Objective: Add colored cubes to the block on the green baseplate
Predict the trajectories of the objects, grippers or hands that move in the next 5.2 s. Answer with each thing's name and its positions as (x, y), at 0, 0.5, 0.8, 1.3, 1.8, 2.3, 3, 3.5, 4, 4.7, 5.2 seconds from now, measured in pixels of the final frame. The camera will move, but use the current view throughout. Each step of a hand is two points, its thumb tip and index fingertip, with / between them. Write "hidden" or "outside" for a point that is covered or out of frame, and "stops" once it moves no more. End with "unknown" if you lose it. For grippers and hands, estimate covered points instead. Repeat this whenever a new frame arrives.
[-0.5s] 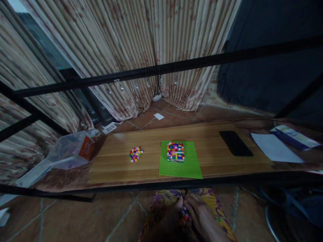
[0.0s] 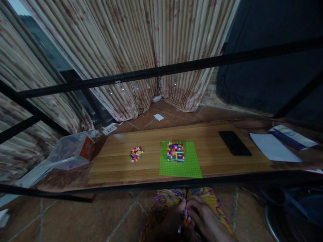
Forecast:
handful of colored cubes: (186, 218) (186, 219) (187, 219) (186, 221) (183, 218) (182, 216) (183, 214) (180, 208) (180, 201) (179, 205) (181, 206)
small pink cube: hidden hidden (189, 205) (191, 205) (182, 161) (176, 149) (177, 148) hidden hidden hidden hidden
small colored cube: hidden hidden hidden hidden hidden hidden hidden hidden hidden (183, 188) (176, 150)
right hand: (187, 209)/(187, 216) (189, 208)/(187, 213) (192, 203)/(189, 206) (191, 204)/(190, 209) (183, 162)/(183, 162) (177, 149)/(178, 149) (177, 149)/(179, 148) (191, 194)/(190, 193) (184, 224)/(179, 220) (185, 192)/(183, 190) (176, 150)/(176, 150)

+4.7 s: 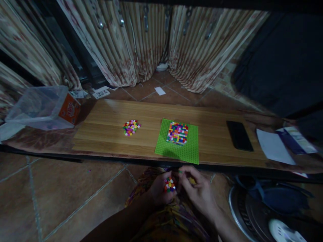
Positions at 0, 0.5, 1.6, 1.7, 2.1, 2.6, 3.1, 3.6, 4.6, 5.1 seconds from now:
handful of colored cubes: (169, 184) (171, 185) (170, 186) (170, 186) (171, 185) (171, 187) (172, 188) (173, 188) (175, 194) (175, 191)
small colored cube: (179, 172) (179, 131) hidden hidden hidden hidden hidden hidden hidden hidden
small light purple cube: hidden hidden hidden hidden hidden hidden hidden hidden (182, 185) (189, 170)
left hand: (174, 171)/(177, 173) (174, 174)/(178, 178) (173, 174)/(177, 179) (172, 173)/(177, 178) (172, 172)/(179, 174) (174, 174)/(181, 173) (173, 175)/(183, 174) (177, 178)/(183, 179) (181, 184)/(180, 194) (181, 183)/(180, 191)
right hand: (181, 176)/(178, 173) (179, 132)/(179, 132) (183, 134)/(184, 131) (186, 139)/(186, 135) (183, 185)/(180, 182) (178, 185)/(174, 181) (182, 191)/(174, 182) (184, 189)/(180, 189) (183, 184)/(181, 190) (190, 171)/(187, 169)

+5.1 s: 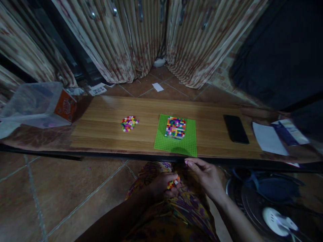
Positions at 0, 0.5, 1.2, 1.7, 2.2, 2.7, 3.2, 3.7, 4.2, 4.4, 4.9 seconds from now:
small light purple cube: (186, 162) (175, 126) (172, 125) (172, 124) hidden hidden hidden hidden hidden hidden hidden
small orange cube: hidden hidden hidden hidden hidden (177, 172) (181, 162) (181, 150) (173, 123) stops
left hand: (179, 175)/(178, 182) (177, 175)/(176, 181) (176, 174)/(175, 180) (176, 173)/(175, 180) (174, 170)/(175, 177) stops
right hand: (187, 163)/(185, 161) (176, 126)/(175, 127) (174, 124)/(173, 126) (174, 124)/(172, 127) (183, 157)/(180, 156) (178, 171)/(175, 175) (184, 163)/(181, 163) (183, 149)/(180, 149) (174, 124)/(172, 124) stops

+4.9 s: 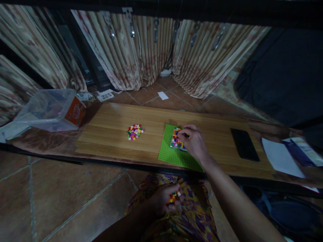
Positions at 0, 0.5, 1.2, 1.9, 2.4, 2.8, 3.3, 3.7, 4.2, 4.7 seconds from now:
handful of colored cubes: (174, 197) (175, 198) (173, 198) (171, 207) (167, 202) (174, 200) (174, 194) (174, 194) (172, 195) (175, 198)
left hand: (180, 185)/(181, 193) (181, 184)/(181, 193) (178, 186)/(179, 196) (178, 193)/(178, 201) (168, 186)/(171, 189) (174, 184)/(179, 182) (177, 182)/(183, 179) (175, 183)/(181, 184) (175, 184)/(177, 189) (180, 187)/(178, 196)
right hand: (180, 134)/(178, 135) (180, 134)/(177, 136) (184, 146)/(189, 135) (185, 149)/(191, 127) (191, 216)/(185, 206) (190, 222)/(184, 211) (184, 209)/(178, 201) (182, 191)/(177, 185) (183, 187)/(178, 190) (182, 190)/(179, 198)

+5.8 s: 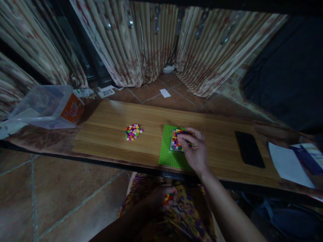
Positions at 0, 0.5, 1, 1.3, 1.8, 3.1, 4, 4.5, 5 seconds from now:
small orange cube: hidden hidden hidden hidden (176, 192) (189, 182) (178, 139) (173, 136) (174, 136)
right hand: (181, 139)/(178, 137) (177, 137)/(176, 136) (177, 137)/(176, 137) (183, 140)/(182, 136) (178, 195)/(173, 190) (192, 185)/(187, 175) (180, 141)/(177, 139) (175, 137)/(174, 135) (176, 137)/(175, 134)

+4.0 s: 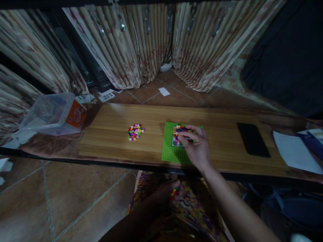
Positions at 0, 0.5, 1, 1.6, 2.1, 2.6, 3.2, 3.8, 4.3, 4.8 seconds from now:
left hand: (180, 182)/(182, 191) (180, 181)/(181, 189) (180, 181)/(181, 190) (180, 180)/(181, 189) (181, 180)/(182, 190) (177, 182)/(179, 188) (176, 180)/(183, 182) (179, 183)/(182, 186) (183, 187)/(183, 196) unknown
right hand: (180, 137)/(178, 135) (176, 133)/(174, 132) (177, 133)/(176, 130) (174, 129)/(175, 126) (173, 130)/(174, 126) (189, 127)/(184, 123) (187, 196)/(182, 190) (186, 190)/(183, 189) (186, 190)/(186, 197) (185, 189)/(184, 192)

